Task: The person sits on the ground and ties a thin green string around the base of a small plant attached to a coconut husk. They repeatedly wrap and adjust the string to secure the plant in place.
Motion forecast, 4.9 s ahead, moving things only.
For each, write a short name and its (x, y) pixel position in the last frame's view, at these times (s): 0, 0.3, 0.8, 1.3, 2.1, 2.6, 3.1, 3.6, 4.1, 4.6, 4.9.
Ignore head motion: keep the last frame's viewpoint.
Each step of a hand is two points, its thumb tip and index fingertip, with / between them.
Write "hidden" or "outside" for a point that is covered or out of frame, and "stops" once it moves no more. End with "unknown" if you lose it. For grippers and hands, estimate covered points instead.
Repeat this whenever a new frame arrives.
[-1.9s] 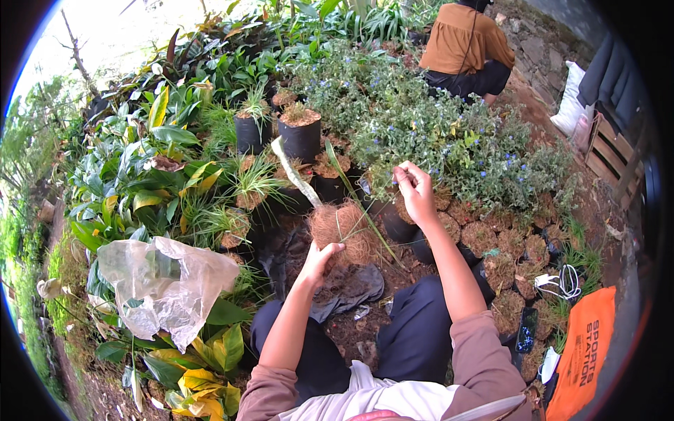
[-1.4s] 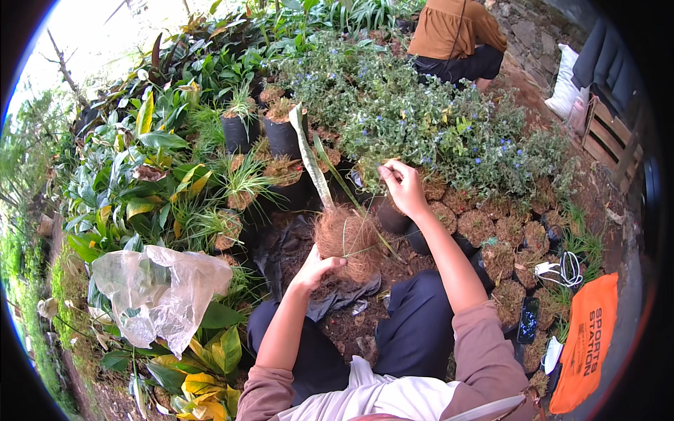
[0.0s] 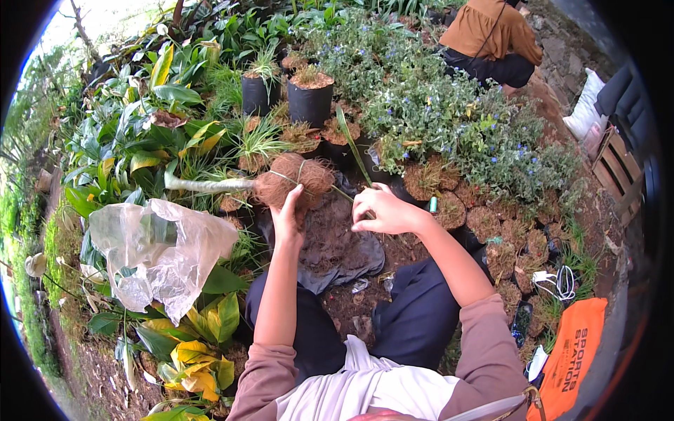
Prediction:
snake plant in coconut husk ball: (293, 182) (320, 182) (339, 191) (345, 195) (359, 201) (361, 201) (340, 191) (306, 177) (280, 176) (256, 179) (281, 180)
thin green string: (335, 192) (335, 196) (356, 200) (364, 195) (371, 193) (369, 193) (355, 187) (335, 185) (363, 172) (358, 180) (357, 171)
left hand: (297, 189)/(283, 178) (320, 191)/(310, 180) (359, 215)/(343, 188) (364, 217)/(349, 189) (368, 227)/(355, 193) (366, 228)/(355, 196) (344, 206)/(333, 186) (299, 188)/(304, 175) (273, 185)/(281, 172) (248, 189)/(254, 177) (276, 190)/(280, 182)
right hand: (357, 230)/(360, 224) (351, 215)/(354, 215) (365, 194)/(367, 191) (369, 180)/(371, 176) (380, 159)/(381, 161) (372, 161)/(373, 165) (356, 182)/(348, 178) (351, 193)/(351, 196) (424, 181)/(430, 183) (452, 190)/(462, 193) (418, 164)/(427, 159)

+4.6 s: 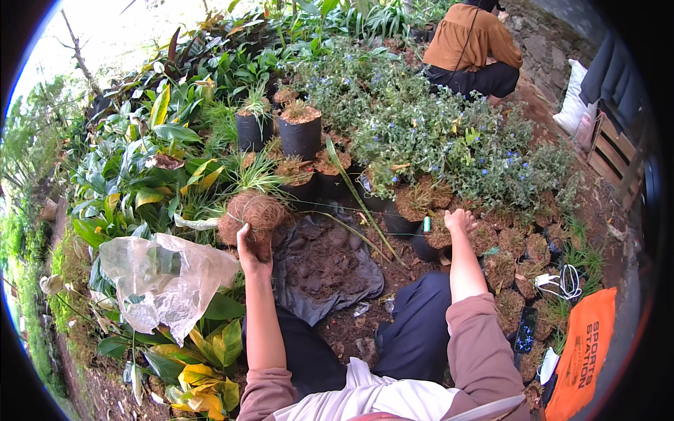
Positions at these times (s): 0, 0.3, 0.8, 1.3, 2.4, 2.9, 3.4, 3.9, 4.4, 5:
snake plant in coconut husk ball: (252, 217) (275, 216) (328, 226) (330, 225) (318, 214) (303, 212) (302, 212) (329, 223) (331, 225) (341, 228)
thin green string: (353, 210) (349, 202) (346, 215) (360, 214) (334, 209) (318, 224) (316, 225) (341, 222) (345, 223) (354, 220)
left hand: (245, 226)/(251, 215) (270, 226)/(275, 218) (323, 240)/(318, 225) (328, 238)/(322, 228) (321, 225)/(314, 216) (306, 219)/(296, 212) (312, 220)/(293, 210) (341, 235)/(325, 216) (347, 239)/(330, 218) (357, 247)/(340, 219)
right hand: (445, 210)/(456, 212) (408, 190)/(417, 184) (350, 191)/(339, 207) (376, 182)/(378, 190) (338, 224)/(332, 220) (324, 246)/(327, 250) (328, 248)/(329, 247) (350, 217)/(349, 212) (352, 213)/(349, 206) (358, 199)/(357, 195)

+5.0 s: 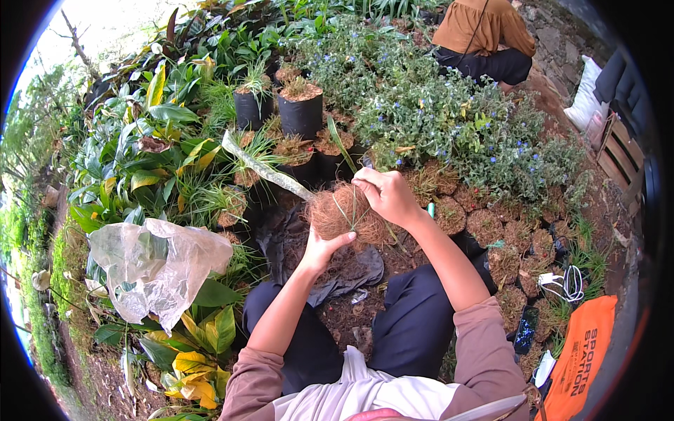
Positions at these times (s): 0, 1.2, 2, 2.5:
snake plant in coconut husk ball: (339, 214) (319, 200) (286, 195) (295, 196)
thin green string: (353, 206) (333, 194) (301, 215) (305, 213)
left hand: (355, 235)/(338, 204) (324, 216)/(311, 197) (288, 202)/(274, 192) (301, 205)/(282, 193)
right hand: (357, 184)/(356, 179) (342, 211)/(335, 201) (319, 241)/(318, 244) (322, 235)/(319, 238)

